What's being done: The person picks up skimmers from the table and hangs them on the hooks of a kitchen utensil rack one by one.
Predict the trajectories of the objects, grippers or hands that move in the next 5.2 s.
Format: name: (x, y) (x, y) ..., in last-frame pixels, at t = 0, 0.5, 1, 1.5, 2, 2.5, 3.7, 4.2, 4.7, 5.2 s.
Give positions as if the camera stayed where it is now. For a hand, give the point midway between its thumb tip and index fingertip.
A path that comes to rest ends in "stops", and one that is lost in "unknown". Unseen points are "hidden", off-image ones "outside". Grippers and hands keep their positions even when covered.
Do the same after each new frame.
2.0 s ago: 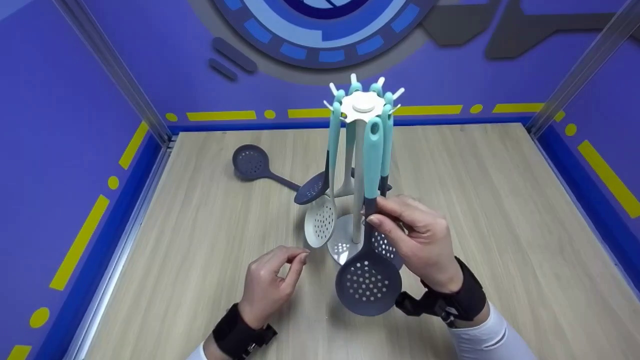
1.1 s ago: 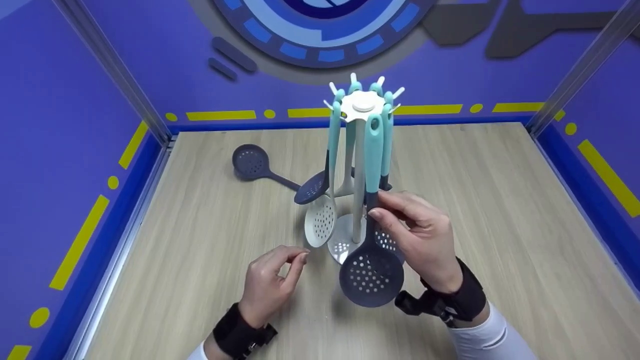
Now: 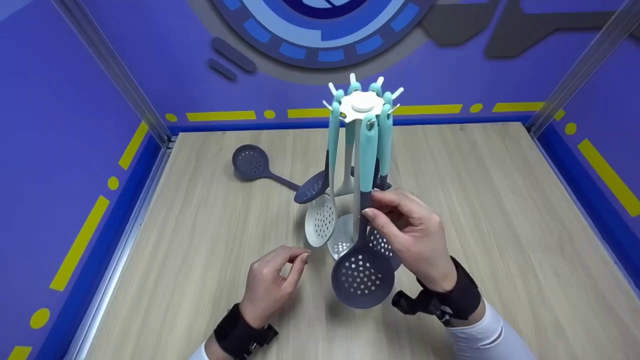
small dark skimmer with teal handle: (281, 180) (281, 180) (281, 180) (281, 180) (284, 181) (282, 182) (263, 187) (247, 184) stops
left hand: (312, 258) (311, 250) (303, 240) (284, 210) (287, 189) (289, 187) (269, 191) (253, 186) stops
right hand: (372, 210) (378, 204) (391, 196) (409, 187) (414, 185) (414, 186) (410, 188) stops

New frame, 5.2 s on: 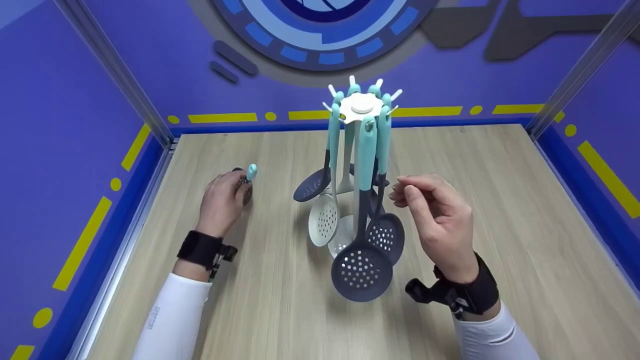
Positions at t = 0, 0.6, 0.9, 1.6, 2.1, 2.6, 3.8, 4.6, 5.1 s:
small dark skimmer with teal handle: (247, 181) (248, 183) (249, 183) (263, 186) (289, 191) (310, 199) (322, 199) stops
left hand: (255, 184) (255, 186) (258, 186) (273, 192) (296, 197) (314, 204) (327, 203) stops
right hand: (405, 190) (405, 191) (400, 194) (388, 203) (388, 203) (388, 203) (389, 203) (369, 227) (363, 237)

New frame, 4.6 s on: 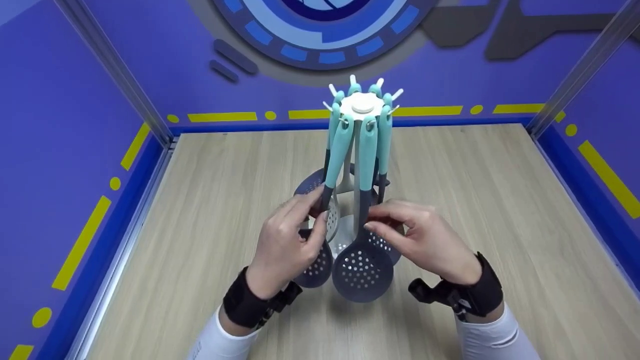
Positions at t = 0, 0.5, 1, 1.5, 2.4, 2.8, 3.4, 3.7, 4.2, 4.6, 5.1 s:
large dark skimmer with teal handle: (363, 219) (362, 219) (361, 218) (362, 216) (359, 209) (358, 205) stops
left hand: (328, 205) (326, 204) (326, 206) (327, 208) (330, 208) (335, 207) (341, 208) stops
right hand: (369, 227) (364, 237) (360, 239) (364, 240) (364, 235) (363, 232) (377, 233) (377, 230) (379, 225) (392, 215) (392, 207)

